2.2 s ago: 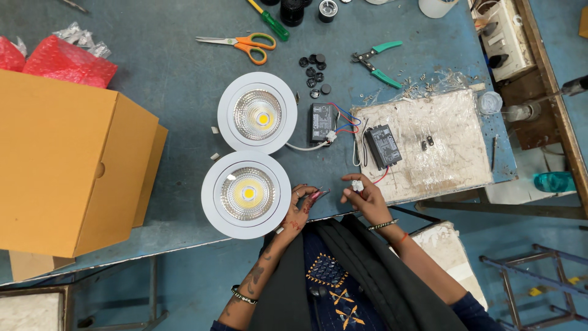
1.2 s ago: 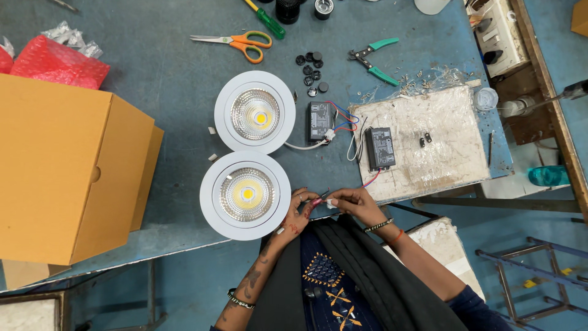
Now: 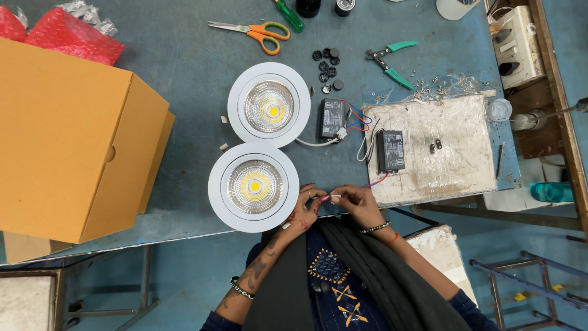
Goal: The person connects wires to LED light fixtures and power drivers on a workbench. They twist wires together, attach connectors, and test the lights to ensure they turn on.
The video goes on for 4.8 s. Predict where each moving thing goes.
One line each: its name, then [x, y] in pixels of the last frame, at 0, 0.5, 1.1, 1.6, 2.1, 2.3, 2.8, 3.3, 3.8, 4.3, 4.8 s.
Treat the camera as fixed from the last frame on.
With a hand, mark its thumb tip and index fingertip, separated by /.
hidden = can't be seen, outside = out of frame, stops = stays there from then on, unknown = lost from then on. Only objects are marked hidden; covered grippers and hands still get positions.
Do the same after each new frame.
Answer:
black LED driver box: [390, 151] [390, 151] [390, 151] [390, 151] [390, 151] [390, 151] [393, 148] [395, 158] [413, 159] stops
small white wire connector: [335, 198] [338, 196] [336, 198] [337, 196] [338, 195] [337, 194] [370, 208] stops
left hand: [324, 198]/[325, 195] [322, 194]/[323, 191] [320, 202]/[325, 195] [318, 201]/[326, 197] [321, 201]/[327, 199] [320, 200]/[327, 198] [316, 202]/[329, 190] [343, 224]/[355, 213] [362, 149]/[357, 112] [357, 143]/[354, 113] [365, 144]/[358, 114]
right hand: [335, 199]/[331, 196] [339, 192]/[332, 194] [338, 194]/[329, 196] [337, 201]/[329, 196] [335, 201]/[331, 184] [333, 200]/[333, 184] [389, 166]/[386, 161] [377, 163]/[403, 141] [405, 159]/[425, 143] [416, 154]/[425, 141] [415, 156]/[424, 143]

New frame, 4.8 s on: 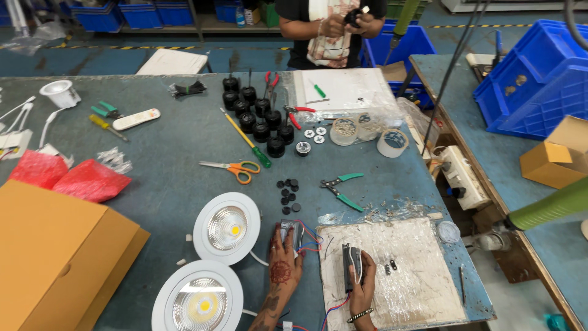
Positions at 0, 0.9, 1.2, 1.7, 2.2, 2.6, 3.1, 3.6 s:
large white round LED downlight: [198, 303] [197, 302] [198, 301] [182, 311] [178, 311] [186, 308] outside [192, 312]
black LED driver box: [353, 267] [340, 266] [341, 265] [365, 256] [375, 250] [376, 253] [354, 258] [302, 262]
left hand: [303, 253]/[292, 225] [154, 330]/[149, 328] [175, 313]/[176, 311] outside/[162, 329] outside/[159, 330] [166, 329]/[166, 327] outside [168, 330]/[167, 325]
right hand: [353, 266]/[363, 253] [333, 267]/[344, 251] [334, 266]/[344, 250] [378, 252]/[368, 242] [389, 248]/[379, 236] [386, 252]/[374, 240] [344, 259]/[352, 241] [308, 275]/[294, 250]

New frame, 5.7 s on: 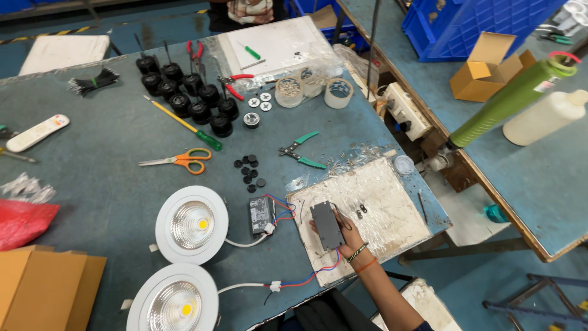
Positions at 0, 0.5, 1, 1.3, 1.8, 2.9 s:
black LED driver box: [327, 225] [313, 238] [318, 233] [322, 240] stops
black LED driver box: [262, 214] [262, 214] [262, 210] [269, 227] [285, 231] [294, 225]
right hand: [337, 209]/[320, 211] [311, 231]/[309, 217] [326, 216]/[325, 203] [296, 231]/[285, 207] [295, 227]/[279, 229] [400, 254]/[400, 242]

